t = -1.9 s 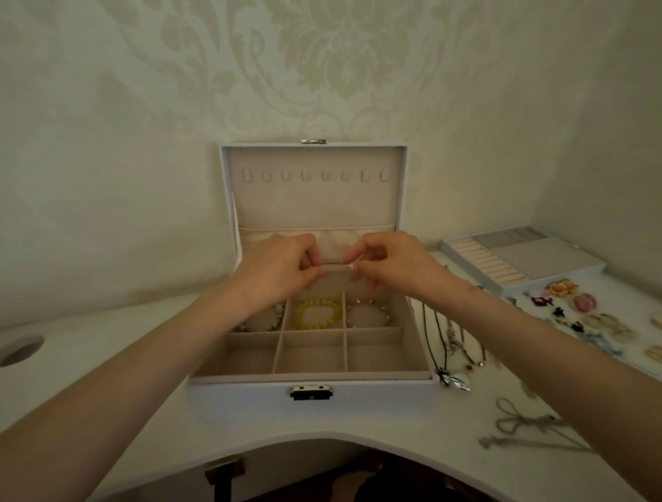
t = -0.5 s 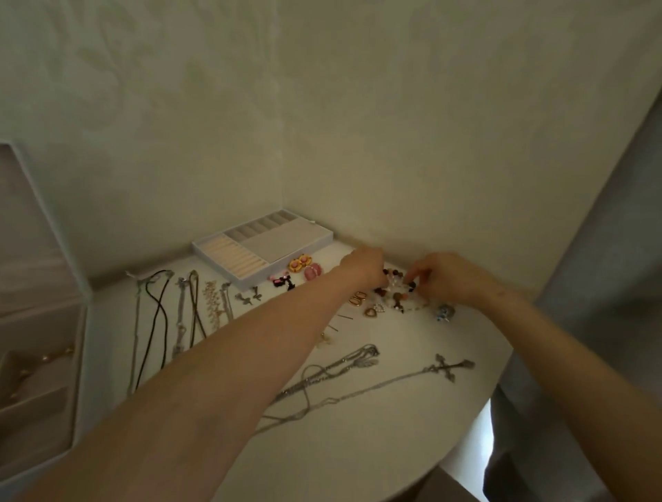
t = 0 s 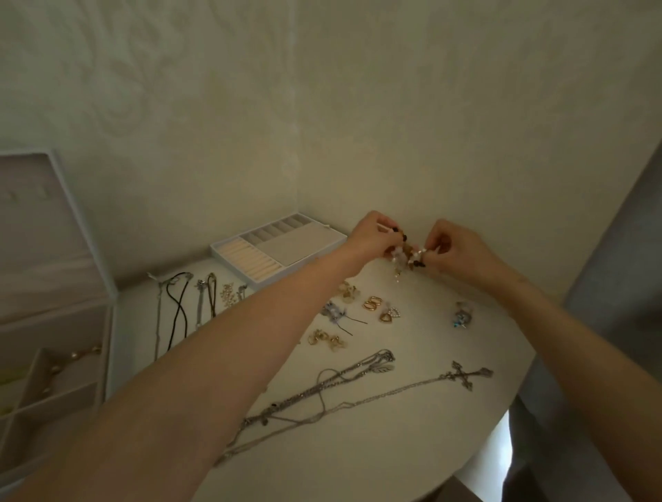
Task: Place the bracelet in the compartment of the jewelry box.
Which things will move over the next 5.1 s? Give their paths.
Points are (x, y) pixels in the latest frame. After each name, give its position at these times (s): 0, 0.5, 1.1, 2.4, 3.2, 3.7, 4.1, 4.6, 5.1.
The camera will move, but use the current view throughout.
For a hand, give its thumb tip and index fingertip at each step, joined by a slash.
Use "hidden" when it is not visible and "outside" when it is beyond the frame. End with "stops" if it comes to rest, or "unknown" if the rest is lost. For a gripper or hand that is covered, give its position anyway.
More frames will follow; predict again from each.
multicolored bead bracelet: (405, 250) (325, 218) (103, 274) (22, 329) outside outside outside outside outside
white pearl bracelet: (405, 263) (339, 227) (138, 247) hidden outside outside outside outside outside
thin gold beaded bracelet: (418, 269) (355, 230) (167, 259) (67, 426) (71, 432) stops
left hand: (400, 239)/(395, 228) (306, 207)/(318, 185) (135, 265)/(126, 267) outside outside outside outside outside outside
right hand: (422, 256)/(429, 253) (349, 220)/(347, 218) (150, 246)/(146, 245) (42, 396)/(32, 398) outside outside outside outside outside

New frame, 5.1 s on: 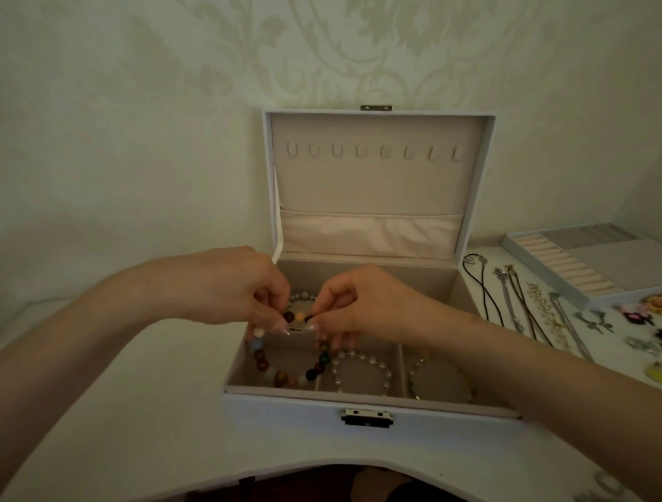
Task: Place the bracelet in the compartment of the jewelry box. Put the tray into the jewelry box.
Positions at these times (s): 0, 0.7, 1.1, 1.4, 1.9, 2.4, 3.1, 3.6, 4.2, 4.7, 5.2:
jewelry box insert tray: (598, 264) (598, 264) (598, 264) (598, 264) (598, 264) (638, 254) (632, 250) (661, 217) (637, 285) (544, 286) (384, 311)
left hand: (294, 328)/(274, 330) (320, 303)/(321, 307) (298, 317)/(314, 335) (332, 300)/(332, 310) (511, 248)/(509, 247) (560, 257)/(552, 268) (569, 249)/(562, 247) (556, 197)/(562, 208) (506, 231)/(500, 250) (431, 223)/(421, 239) (276, 258)/(270, 277)
right hand: (304, 329)/(311, 327) (365, 304)/(345, 300) (363, 308)/(348, 308) (379, 298)/(364, 300) (535, 242)/(532, 242) (613, 293)/(605, 288) (627, 270)/(628, 267) outside outside (651, 254)/(650, 277) (479, 255)/(498, 285)

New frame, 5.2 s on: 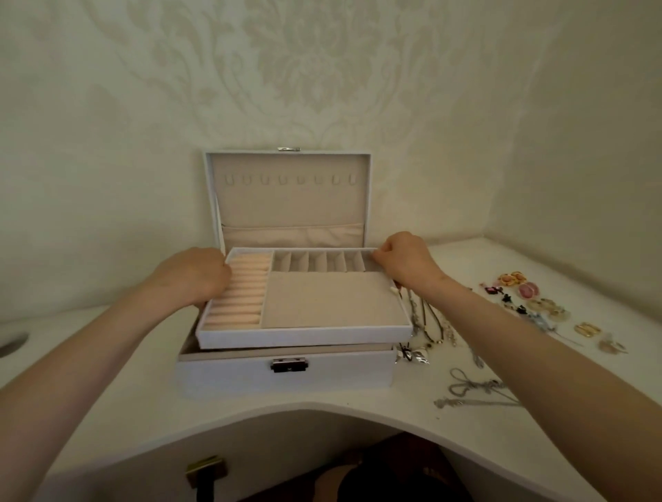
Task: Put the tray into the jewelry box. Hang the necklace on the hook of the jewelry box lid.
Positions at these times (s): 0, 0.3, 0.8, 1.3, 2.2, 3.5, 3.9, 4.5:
jewelry box insert tray: (305, 296) (298, 302) (291, 304) (292, 311) (292, 314) (301, 313) stops
black cord necklace with silver bow pendant: (410, 345) (410, 345) (410, 345) (410, 345) (410, 345) (407, 289) (416, 266) (419, 267)
left hand: (220, 264)/(215, 281) (215, 271)/(205, 279) (215, 273)/(207, 275) (219, 279)/(207, 274) (217, 282)/(203, 289) (389, 288)/(392, 281) (410, 284)/(413, 260) (386, 285)/(388, 283)
right hand: (376, 252)/(386, 271) (361, 253)/(372, 270) (367, 261)/(368, 265) (370, 287)/(377, 297) (374, 288)/(382, 308) (413, 299)/(420, 303) (423, 264)/(419, 268) (432, 270)/(422, 250)

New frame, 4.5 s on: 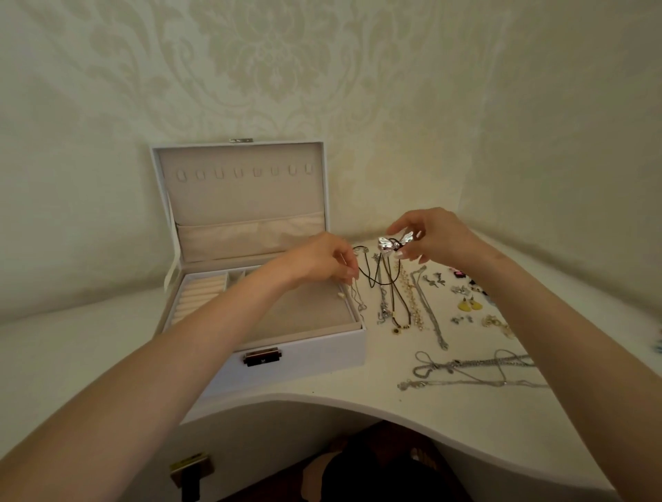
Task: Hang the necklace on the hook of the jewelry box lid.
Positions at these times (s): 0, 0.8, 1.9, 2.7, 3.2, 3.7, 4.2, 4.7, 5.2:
black cord necklace with silver bow pendant: (385, 255) (372, 210) (311, 220) (263, 240) (278, 255) (271, 244) (273, 235) (275, 242) (279, 244)
left hand: (353, 274)/(355, 272) (379, 218)/(387, 209) (313, 166)/(325, 158) (262, 221)/(262, 199) (251, 227)/(246, 210) (262, 170)/(253, 166) (278, 242)/(275, 232) (272, 234)/(265, 230) (281, 238)/(276, 245)
right hand: (397, 256)/(387, 237) (379, 206)/(366, 192) (307, 233)/(307, 237) (261, 178)/(249, 188) (282, 206)/(278, 219) (264, 201)/(262, 200) (258, 185)/(261, 191) (267, 183)/(271, 189) (276, 177)/(276, 183)

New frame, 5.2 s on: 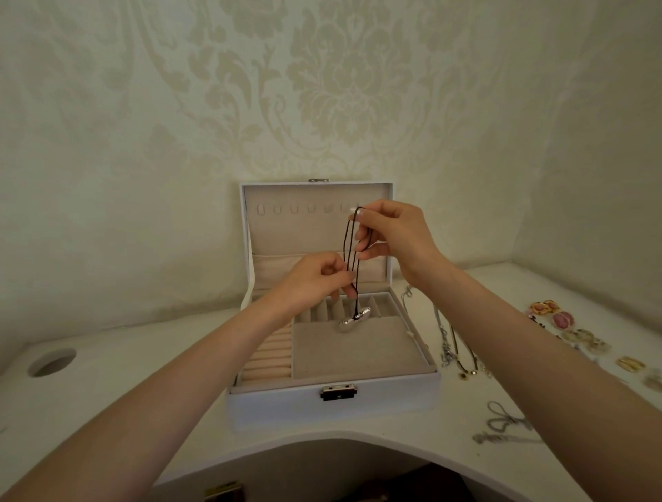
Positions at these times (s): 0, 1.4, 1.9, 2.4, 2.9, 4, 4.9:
black cord necklace with silver bow pendant: (355, 279) (318, 262) (291, 262) (272, 244) (268, 255) (270, 251) (267, 244)
left hand: (353, 273)/(350, 280) (317, 232)/(318, 240) (293, 231)/(296, 230) (253, 203)/(249, 205) (241, 193)/(243, 192) (262, 257)/(255, 246) (255, 237)/(248, 230)
right hand: (355, 217)/(355, 222) (366, 274)/(370, 260) (290, 244)/(292, 234) (272, 213)/(270, 214) (277, 204)/(272, 206) (282, 247)/(285, 236) (288, 274)/(286, 275)

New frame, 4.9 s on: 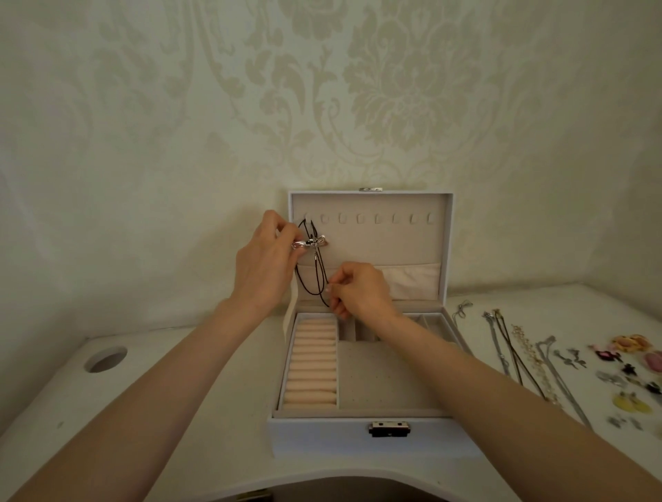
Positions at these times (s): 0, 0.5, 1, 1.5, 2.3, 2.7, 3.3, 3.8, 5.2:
black cord necklace with silver bow pendant: (312, 255) (314, 258) (310, 257) (310, 256) (316, 259) (320, 263) (315, 261) (317, 259) (313, 271)
left hand: (301, 247)/(294, 239) (302, 247)/(293, 242) (297, 244)/(292, 238) (300, 245)/(294, 238) (300, 258)/(303, 241) (307, 263)/(307, 252) (313, 251)/(313, 247) (305, 264)/(309, 243) (303, 266)/(307, 255)
right hand: (333, 287)/(331, 288) (302, 281)/(314, 281) (313, 288)/(306, 295) (303, 299)/(306, 305) (322, 316)/(326, 311) (325, 278)/(330, 303) (299, 322)/(322, 330) (302, 305)/(317, 326) (306, 278)/(305, 285)

